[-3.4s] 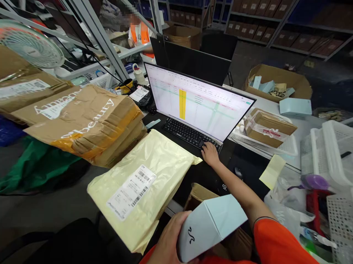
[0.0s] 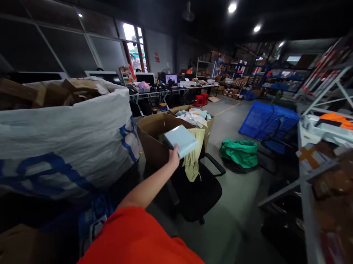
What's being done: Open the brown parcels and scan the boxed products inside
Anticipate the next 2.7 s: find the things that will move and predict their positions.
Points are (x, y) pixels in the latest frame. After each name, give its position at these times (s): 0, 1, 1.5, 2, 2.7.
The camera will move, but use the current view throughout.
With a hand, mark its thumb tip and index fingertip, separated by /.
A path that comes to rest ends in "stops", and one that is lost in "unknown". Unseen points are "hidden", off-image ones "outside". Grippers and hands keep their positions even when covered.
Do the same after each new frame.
light blue product box: (181, 140) (154, 137) hidden hidden hidden
left hand: (179, 143)/(181, 144) (95, 96)/(67, 76) unknown

